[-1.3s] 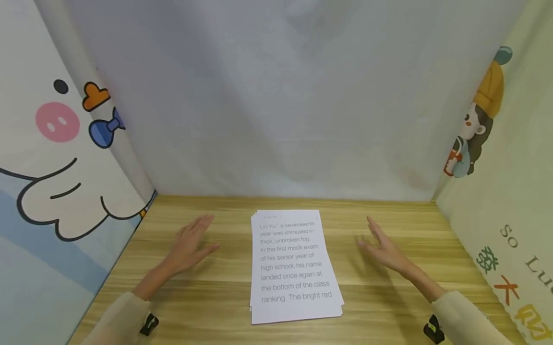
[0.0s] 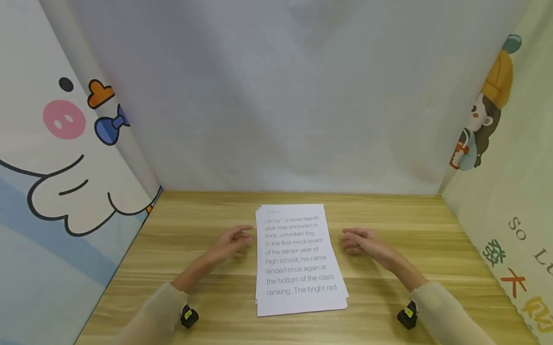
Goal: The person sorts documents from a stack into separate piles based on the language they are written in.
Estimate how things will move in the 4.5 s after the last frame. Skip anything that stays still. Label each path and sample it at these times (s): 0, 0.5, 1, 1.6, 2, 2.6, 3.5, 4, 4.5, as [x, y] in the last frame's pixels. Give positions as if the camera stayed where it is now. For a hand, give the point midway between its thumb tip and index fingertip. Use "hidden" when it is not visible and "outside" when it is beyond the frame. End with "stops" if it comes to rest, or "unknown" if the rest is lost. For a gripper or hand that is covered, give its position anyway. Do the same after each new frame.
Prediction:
white sheet with English text: [298, 256] [298, 256] [297, 256] [300, 253] [301, 253] [303, 253] [302, 253] [297, 251] [286, 247]
left hand: [249, 229] [254, 236] [258, 236] [262, 233] [263, 235] [265, 235] [264, 241] [260, 238] [249, 234]
right hand: [339, 228] [331, 231] [327, 235] [329, 237] [330, 236] [330, 234] [328, 244] [327, 243] [318, 242]

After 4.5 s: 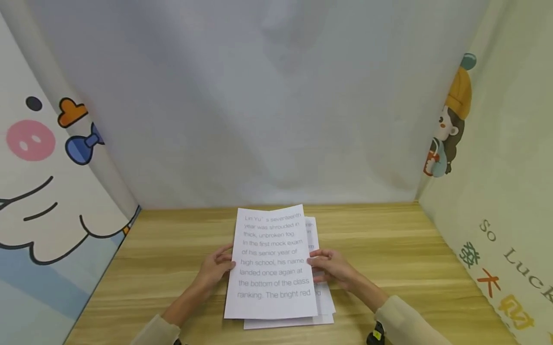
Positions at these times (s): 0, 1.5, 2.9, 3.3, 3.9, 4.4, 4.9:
white sheet with English text: [271, 261] [239, 259] [196, 262] [189, 265] [185, 267] stops
left hand: [234, 250] [203, 250] [163, 252] [157, 256] [151, 262] [147, 258] [177, 253]
right hand: [303, 253] [274, 252] [232, 252] [224, 255] [225, 257] [233, 254] [258, 255]

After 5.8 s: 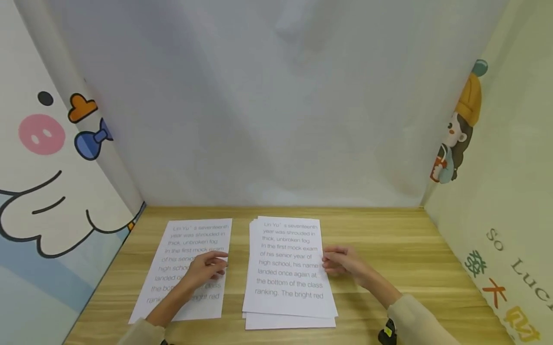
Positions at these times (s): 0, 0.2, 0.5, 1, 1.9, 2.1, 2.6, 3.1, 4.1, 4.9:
white sheet with English text: [289, 264] [289, 264] [289, 264] [289, 263] [291, 265] [290, 267] [288, 264] [288, 263] [285, 263] [276, 263]
left hand: [227, 255] [231, 256] [238, 256] [248, 258] [253, 259] [252, 259] [250, 257] [249, 258] [246, 254] [238, 253]
right hand: [319, 248] [323, 251] [326, 255] [320, 257] [319, 257] [318, 258] [316, 259] [317, 261] [316, 260] [307, 258]

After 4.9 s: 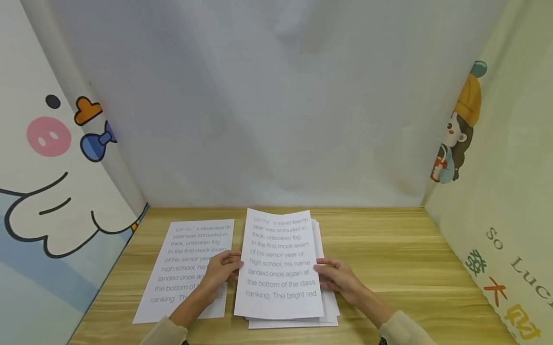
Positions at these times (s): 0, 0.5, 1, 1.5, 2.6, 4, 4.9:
white sheet with English text: [278, 263] [266, 260] [253, 257] [232, 258] [192, 266] stops
left hand: [240, 253] [230, 250] [217, 249] [196, 250] [158, 258] [150, 256] [206, 252]
right hand: [309, 258] [297, 257] [284, 255] [264, 253] [229, 258] [236, 258] [279, 247]

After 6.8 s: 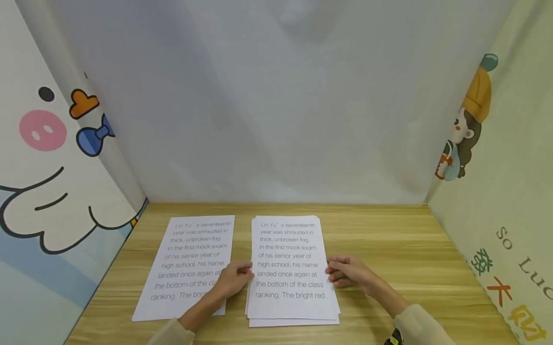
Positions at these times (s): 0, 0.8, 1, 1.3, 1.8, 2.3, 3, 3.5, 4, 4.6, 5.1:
white sheet with English text: [289, 265] [290, 264] [290, 264] [290, 265] [290, 265] [291, 266] [288, 268] [285, 265] [279, 261] [265, 258] [249, 257]
left hand: [250, 263] [251, 264] [251, 263] [251, 264] [252, 264] [250, 260] [250, 261] [245, 260] [239, 256] [225, 253] [212, 251]
right hand: [322, 257] [320, 257] [320, 257] [321, 259] [322, 258] [320, 255] [317, 259] [316, 260] [312, 258] [299, 255] [283, 254]

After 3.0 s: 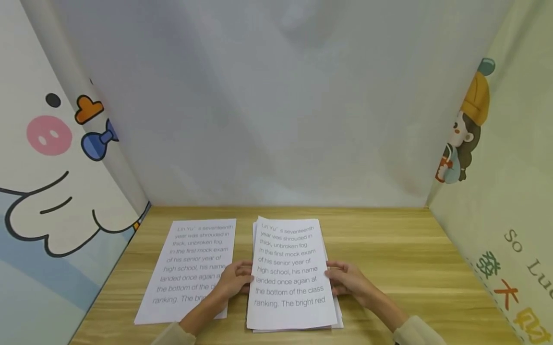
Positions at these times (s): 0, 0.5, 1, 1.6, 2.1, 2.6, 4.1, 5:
white sheet with English text: [289, 271] [286, 268] [280, 264] [267, 261] [251, 260] [238, 262] [198, 260] [191, 267]
left hand: [252, 264] [247, 263] [240, 259] [227, 256] [213, 254] [202, 255] [165, 253] [156, 259]
right hand: [319, 262] [318, 263] [313, 261] [301, 258] [285, 257] [272, 255] [236, 255] [226, 260]

